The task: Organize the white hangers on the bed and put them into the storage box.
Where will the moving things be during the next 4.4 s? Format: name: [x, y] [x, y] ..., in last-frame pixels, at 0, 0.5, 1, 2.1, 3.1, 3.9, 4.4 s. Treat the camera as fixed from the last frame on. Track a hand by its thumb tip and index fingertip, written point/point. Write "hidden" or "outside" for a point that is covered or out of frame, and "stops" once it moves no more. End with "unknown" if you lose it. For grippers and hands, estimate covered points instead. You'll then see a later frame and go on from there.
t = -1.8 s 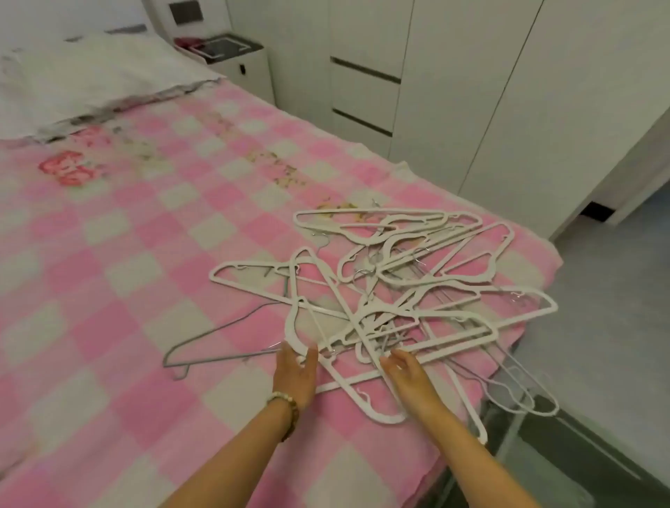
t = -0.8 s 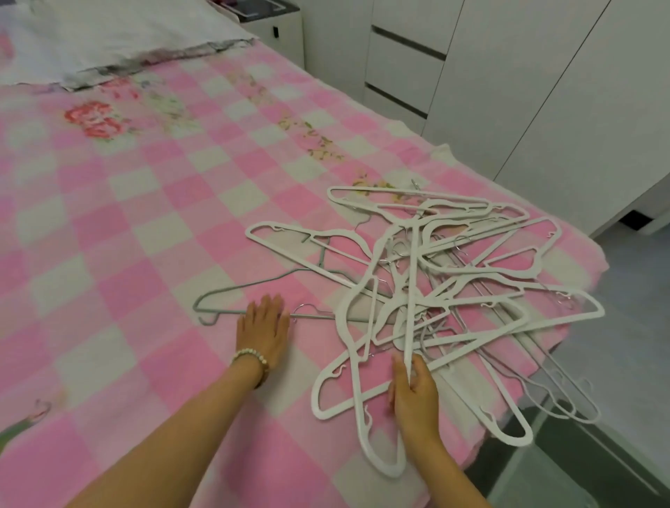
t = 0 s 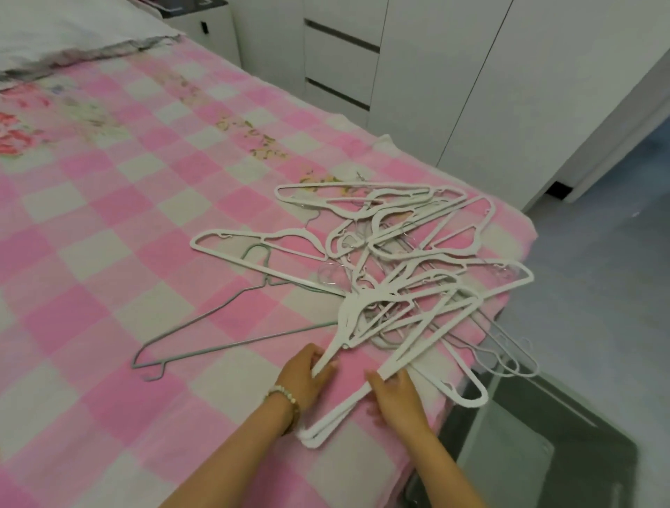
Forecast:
white plastic hanger: [389, 346] [469, 339] outside [531, 445] stops
white plastic hanger: [387, 351] [477, 346] outside [534, 446] stops
white plastic hanger: [445, 285] [445, 285] [445, 285] hidden [455, 281] [464, 284] [453, 252]
white plastic hanger: [438, 233] [438, 233] [438, 233] [438, 233] [438, 233] [438, 233] [425, 215]
left hand: [338, 359]/[331, 364] [399, 342]/[419, 348] outside [512, 487]/[497, 478] [411, 325]/[397, 307] [409, 280]/[393, 272] [378, 217]/[366, 234]
right hand: [366, 374]/[371, 378] [470, 351]/[463, 337] outside outside/[541, 503] [447, 298]/[440, 300] [471, 296]/[461, 294] [458, 269]/[446, 269]

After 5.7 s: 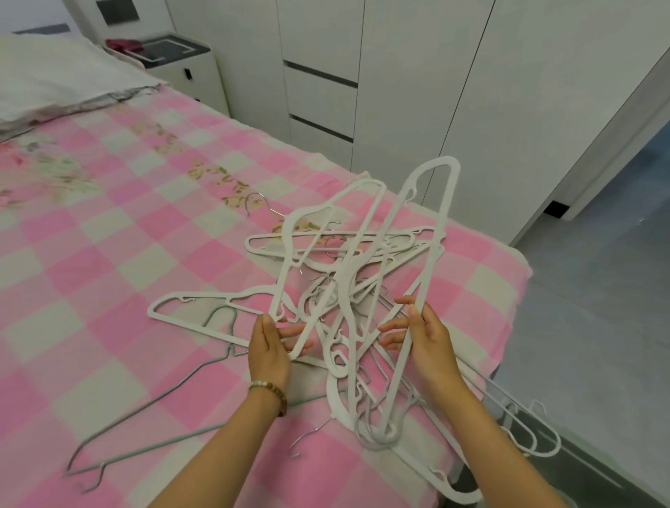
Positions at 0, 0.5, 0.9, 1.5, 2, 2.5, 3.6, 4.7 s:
white plastic hanger: [389, 293] [402, 295] [421, 307] [355, 328] [393, 324] [329, 346] [283, 359] [301, 273]
white plastic hanger: [319, 257] [309, 283] [311, 285] [311, 285] [311, 285] [311, 285] [311, 285] [300, 282]
light gray wire hanger: [455, 393] [455, 393] [455, 393] [445, 398] [449, 425] [431, 397] [408, 442] [372, 381]
light gray wire hanger: [476, 393] [476, 393] [476, 393] [462, 399] [458, 406] [449, 379] stops
left hand: [267, 316]/[287, 325] [290, 336]/[282, 339] [353, 379]/[354, 386] [327, 394]/[329, 399] [334, 387]/[338, 387] [297, 400]/[301, 403] [254, 449]/[265, 450] [280, 282]/[294, 293]
right hand: [408, 305]/[390, 300] [412, 308]/[395, 303] [424, 337]/[417, 320] [363, 453]/[366, 436] [359, 451]/[361, 439] [384, 448]/[381, 438] [350, 438]/[343, 421] [323, 316]/[318, 304]

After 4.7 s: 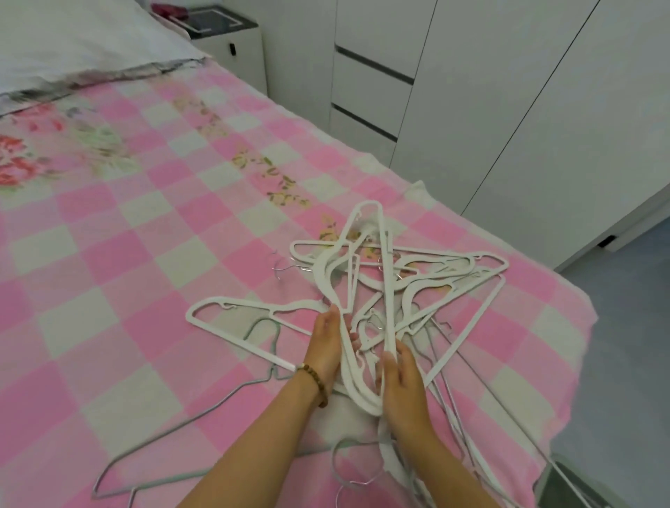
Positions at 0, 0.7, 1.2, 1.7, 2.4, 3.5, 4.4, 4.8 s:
white plastic hanger: [361, 299] [366, 303] [326, 272] [315, 251] [334, 285] [335, 292] [292, 295] [307, 305]
white plastic hanger: [354, 304] [369, 302] [326, 267] [317, 251] [328, 285] [331, 286] [288, 291] [304, 304]
white plastic hanger: [382, 264] [382, 264] [385, 266] [397, 232] [342, 290] [332, 298] [291, 303] [311, 310]
white plastic hanger: [429, 288] [429, 288] [429, 288] [429, 288] [429, 288] [444, 272] [388, 218] [319, 292]
left hand: [338, 306]/[348, 317] [350, 298]/[354, 300] [312, 262]/[320, 273] [299, 244]/[316, 243] [312, 271]/[337, 280] [318, 280]/[334, 292] [266, 286]/[293, 299] [295, 285]/[316, 308]
right hand: [385, 352]/[377, 337] [412, 262]/[406, 260] [386, 298]/[385, 282] [414, 218]/[411, 225] [343, 270]/[328, 265] [445, 276]/[451, 295] [396, 220]/[388, 227] [334, 276]/[328, 287]

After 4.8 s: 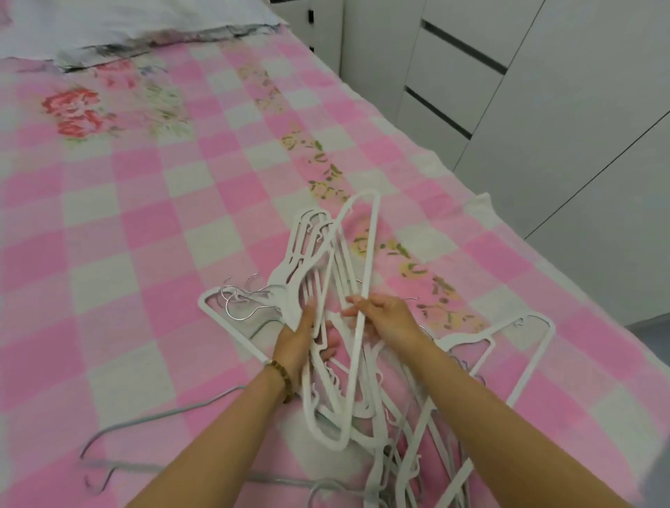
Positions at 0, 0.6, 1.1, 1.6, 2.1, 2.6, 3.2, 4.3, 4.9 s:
white plastic hanger: [319, 319] [342, 331] [356, 335] [356, 337] [450, 337] outside outside outside outside
white plastic hanger: [319, 314] [342, 326] [357, 330] [356, 332] [450, 337] outside outside outside outside
white plastic hanger: [325, 323] [345, 333] [359, 338] [359, 341] [454, 342] outside outside outside outside
white plastic hanger: [335, 309] [355, 338] [371, 343] [368, 344] [475, 370] outside outside outside outside
white plastic hanger: [469, 403] [477, 409] [497, 362] [378, 345] [488, 373] outside outside outside outside
left hand: [310, 296]/[330, 323] [336, 319]/[345, 337] [350, 325]/[361, 345] [359, 327]/[357, 340] [440, 359]/[439, 379] outside outside outside outside
right hand: [355, 295]/[346, 305] [432, 348]/[458, 341] [445, 303]/[465, 311] [403, 310]/[417, 299] [485, 343]/[475, 342] outside outside outside outside

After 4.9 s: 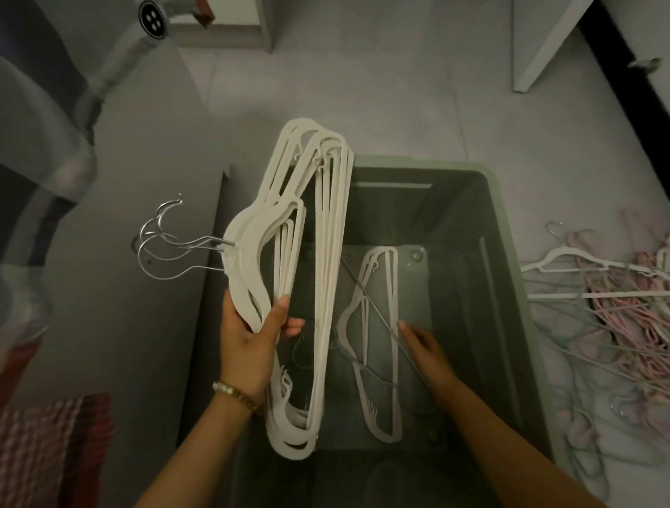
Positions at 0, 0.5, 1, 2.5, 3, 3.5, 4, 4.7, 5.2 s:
white plastic hanger: [288, 278] [396, 348] [375, 338] [380, 326] stops
white plastic hanger: [288, 278] [396, 348] [375, 338] [380, 326] stops
white plastic hanger: [290, 278] [398, 348] [377, 338] [380, 326] stops
white plastic hanger: [293, 278] [398, 348] [377, 338] [380, 326] stops
white plastic hanger: [295, 278] [400, 348] [378, 338] [380, 326] stops
white plastic hanger: [68, 313] [68, 313] [68, 313] [68, 313] [68, 313] outside outside outside outside
left hand: [284, 298]/[262, 270] [394, 360]/[378, 348] [372, 347]/[359, 340] [122, 194]/[174, 208] unknown
right hand: [399, 322]/[396, 326] [410, 324]/[404, 326] [385, 326]/[391, 325] [271, 274]/[304, 242] unknown

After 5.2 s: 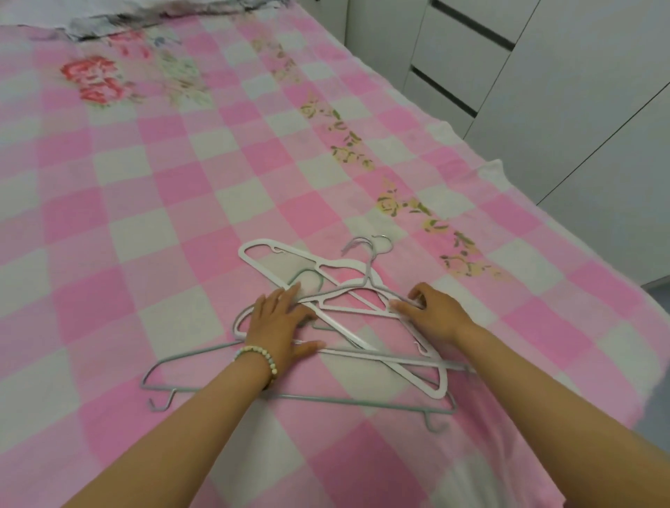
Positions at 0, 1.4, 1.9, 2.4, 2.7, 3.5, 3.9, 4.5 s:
white plastic hanger: [345, 304] [281, 370] [433, 428] outside outside outside outside outside
white plastic hanger: [345, 327] [290, 391] [449, 458] outside outside outside outside outside
gray-green wire hanger: [298, 372] [288, 396] [453, 462] outside outside outside outside outside
light gray wire hanger: [361, 330] [301, 396] [465, 473] outside outside outside outside outside
left hand: [324, 339]/[316, 311] [256, 386]/[237, 397] [440, 394]/[376, 313] outside outside outside outside outside
right hand: [390, 301]/[410, 303] [316, 350]/[335, 363] [498, 426]/[509, 454] outside outside outside outside outside

